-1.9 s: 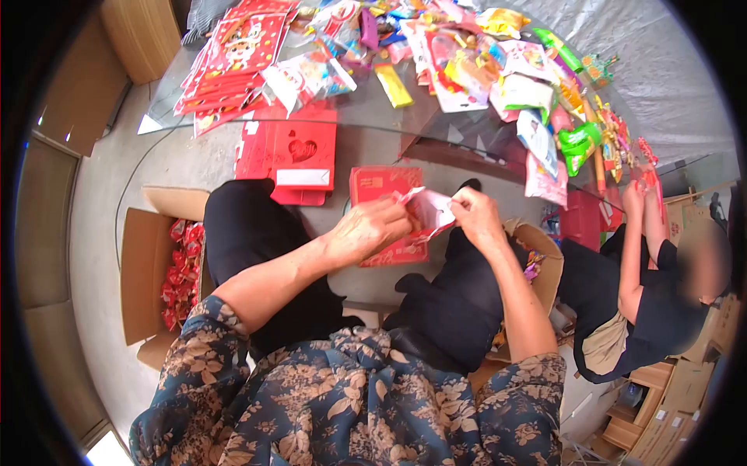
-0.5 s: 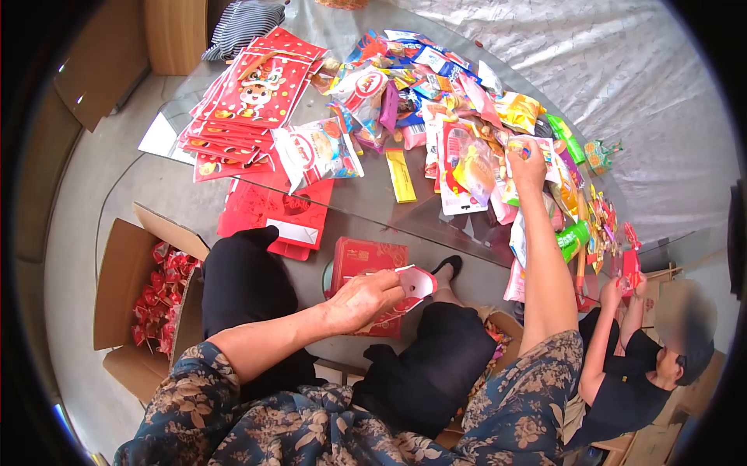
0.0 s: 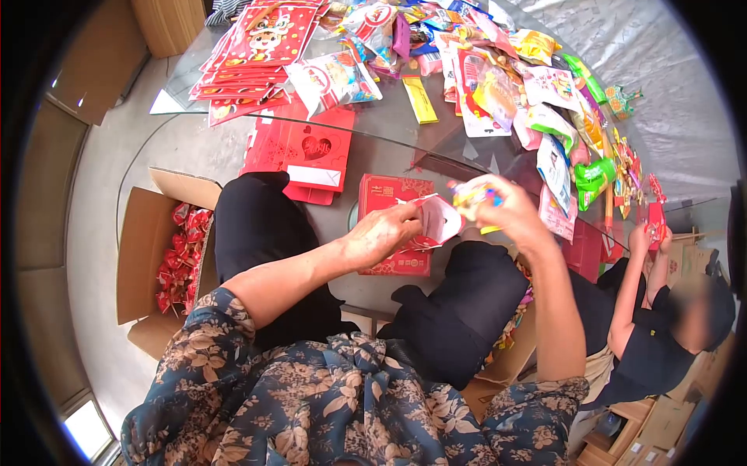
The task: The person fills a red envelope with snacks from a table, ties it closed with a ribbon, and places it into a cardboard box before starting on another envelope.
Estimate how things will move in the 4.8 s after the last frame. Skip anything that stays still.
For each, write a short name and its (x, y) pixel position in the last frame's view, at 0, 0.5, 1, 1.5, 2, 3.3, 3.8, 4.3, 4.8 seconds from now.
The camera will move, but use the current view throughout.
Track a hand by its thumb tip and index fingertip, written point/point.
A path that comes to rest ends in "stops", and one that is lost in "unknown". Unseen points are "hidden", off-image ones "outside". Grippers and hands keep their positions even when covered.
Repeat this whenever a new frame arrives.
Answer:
red patterned drawstring gift bag: (433, 223) (422, 226) (422, 221) (418, 212) (412, 205) (402, 220) (401, 219) (401, 224) (409, 231)
small colorful snack packet: (476, 198) (420, 222) hidden hidden hidden hidden hidden hidden hidden
left hand: (410, 236)/(411, 233) (406, 242)/(409, 238) (395, 238)/(405, 232) (400, 228)/(403, 225) (417, 224)/(415, 219) (411, 235)/(414, 242) (412, 236)/(415, 238) (410, 234)/(413, 241) (414, 238)/(417, 246)
right hand: (473, 208)/(467, 192) (433, 219)/(433, 203) (440, 232)/(445, 233) (449, 239)/(439, 252) (402, 227)/(385, 229) (414, 255)/(401, 261) (402, 259)/(397, 262) (396, 276)/(390, 286) (430, 258)/(430, 249)

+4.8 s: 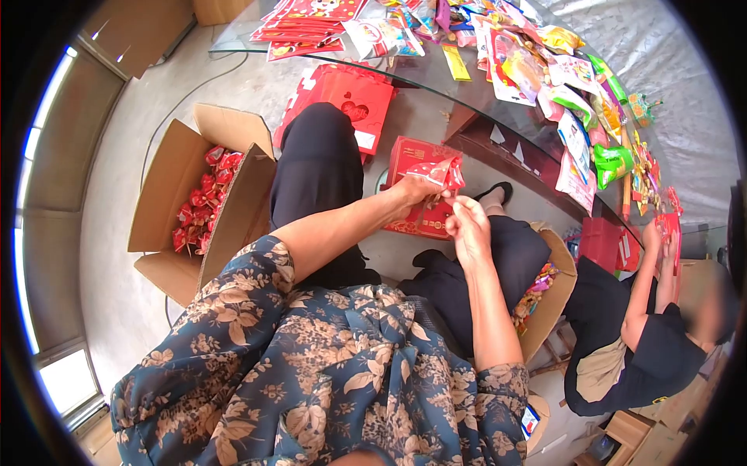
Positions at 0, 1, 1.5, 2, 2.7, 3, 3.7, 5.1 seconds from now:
red patterned drawstring gift bag: (439, 178) (440, 175) (447, 170) (440, 177) (444, 187) (440, 190) (444, 198) (434, 213)
left hand: (443, 188)/(445, 196) (446, 183)/(447, 197) (447, 174)/(457, 185) (442, 186)/(448, 192) (446, 193)/(451, 200) (442, 197)/(442, 205) (445, 194)/(444, 192) (440, 197)/(439, 195)
right hand: (457, 203)/(457, 197) (458, 184)/(464, 174) (475, 192)/(470, 190) (430, 214)/(426, 220) (438, 213)/(441, 213) (449, 215)/(450, 213) (461, 200)/(456, 193) (449, 197)/(450, 196)

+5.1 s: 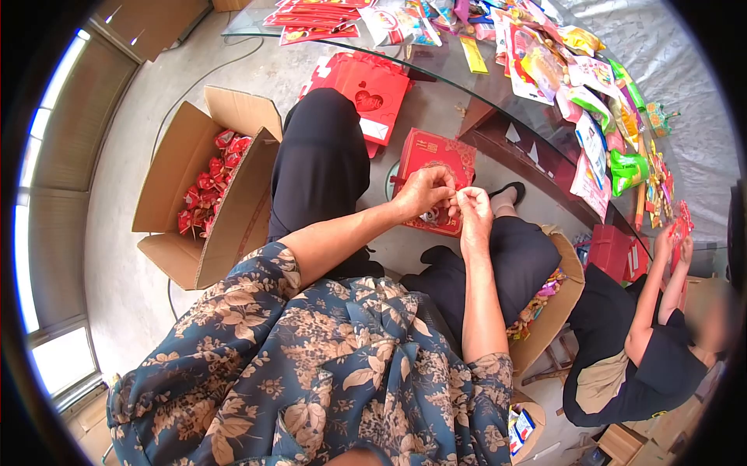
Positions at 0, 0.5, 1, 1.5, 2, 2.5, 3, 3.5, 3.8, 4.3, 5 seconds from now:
red patterned drawstring gift bag: (444, 207) (448, 210) (442, 210) (441, 207) (441, 206) (445, 203) (448, 202) (451, 198) (451, 195) (452, 191) (455, 185)
left hand: (451, 192)/(449, 190) (448, 208)/(450, 203) (451, 193)/(455, 187) (454, 193)/(459, 190) (450, 195)/(449, 196) (440, 180)/(439, 183) (443, 205)/(438, 190) (446, 202)/(437, 194) (445, 200)/(435, 194) (446, 193)/(450, 177) (447, 186)/(452, 177)
right hand: (460, 192)/(460, 192) (459, 205)/(463, 202) (461, 199)/(463, 198) (457, 201)/(459, 199) (453, 203)/(457, 202) (456, 216)/(462, 215) (465, 205)/(467, 208) (444, 206)/(454, 212) (434, 233)/(440, 235) (452, 201)/(459, 205) (451, 195)/(455, 197)

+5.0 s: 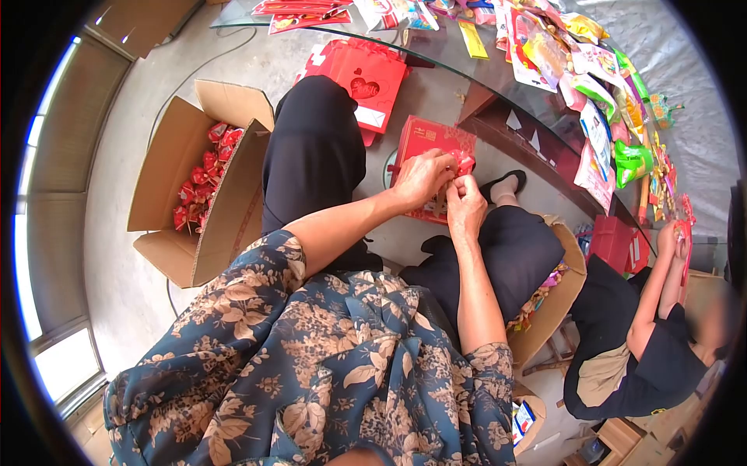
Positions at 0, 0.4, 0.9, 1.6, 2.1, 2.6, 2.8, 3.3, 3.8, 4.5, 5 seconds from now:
red patterned drawstring gift bag: (455, 175) (453, 182) (448, 188) (456, 198) (453, 191) (459, 192) (457, 191) (457, 184) (429, 119) (131, 203) (170, 267)
left hand: (447, 175)/(451, 166) (442, 168)/(440, 164) (430, 169)/(430, 168) (451, 197)/(450, 188) (449, 187)/(447, 179) (460, 192)/(450, 179) (447, 179)/(442, 181) (443, 171)/(447, 175) (410, 93)/(418, 96) (122, 188)/(134, 190) (160, 229)/(166, 238)
right hand: (451, 185)/(455, 187) (459, 191)/(463, 195) (462, 199)/(463, 203) (463, 197)/(473, 193) (469, 193)/(475, 188) (468, 198)/(469, 192) (468, 197)/(469, 192) (456, 194)/(465, 184) (491, 185)/(491, 179) (444, 182)/(440, 180) (442, 192)/(441, 193)

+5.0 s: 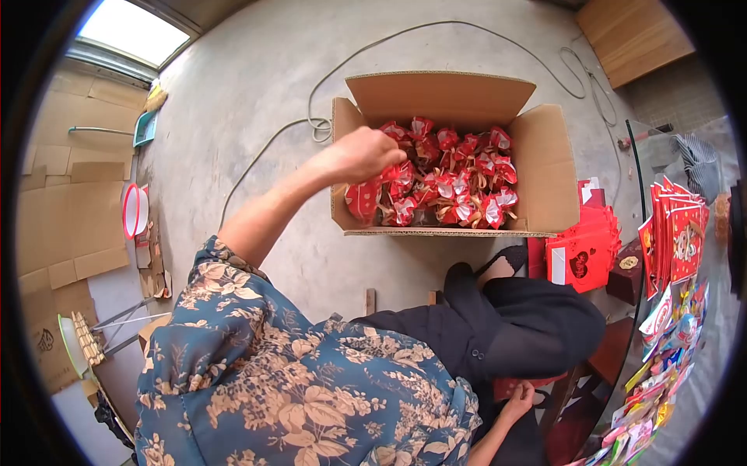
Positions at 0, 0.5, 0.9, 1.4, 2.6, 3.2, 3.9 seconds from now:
red patterned drawstring gift bag: (364, 196) (372, 207) (433, 183) (436, 195) (436, 195) (446, 189) (426, 193)
left hand: (401, 155)/(388, 161) (408, 194)/(389, 190) (452, 158)/(447, 172) (429, 174)/(427, 180) (389, 221)/(389, 219) (430, 222)/(441, 219) (403, 208)/(405, 204)
right hand: (521, 384)/(520, 382) (513, 389)/(512, 390) (510, 392)/(509, 392) (511, 390)/(509, 390) (501, 388)/(501, 386) stops

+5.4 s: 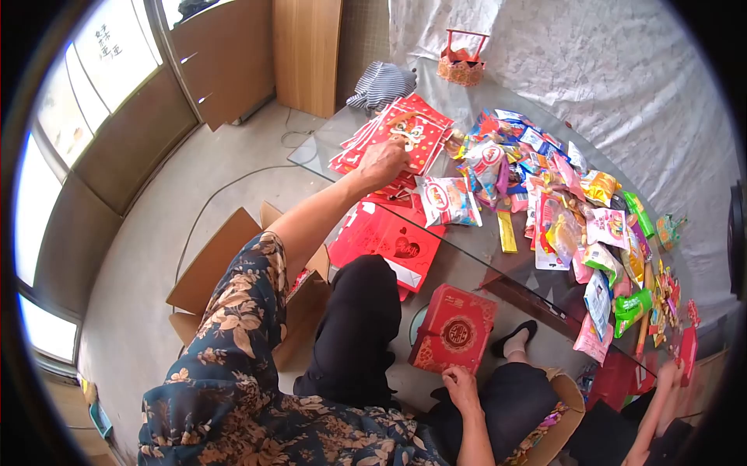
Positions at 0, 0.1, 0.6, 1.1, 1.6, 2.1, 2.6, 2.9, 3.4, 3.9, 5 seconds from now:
red patterned drawstring gift bag: (409, 135) (410, 134) (477, 256) (469, 340) (473, 340) (469, 356) (471, 358) (466, 361) (473, 355) (471, 337) (461, 349)
left hand: (405, 167)/(402, 166) (403, 154)/(400, 156) (438, 292)/(443, 290) (441, 358)/(450, 357) (476, 345)/(469, 339) (463, 356)/(465, 344) (461, 361)/(465, 352) (459, 364)/(464, 354) (473, 354)/(465, 342) (460, 343)/(460, 333) (459, 332)/(462, 326)
right hand: (445, 377)/(446, 373) (446, 374)/(447, 370) (511, 323)/(483, 309) (489, 350)/(489, 345) (476, 352)/(476, 350) (492, 342)/(483, 345) (490, 348)/(483, 349) (490, 349)/(485, 349) (477, 352)/(472, 355) (480, 368)/(482, 367) (472, 357)/(467, 352)

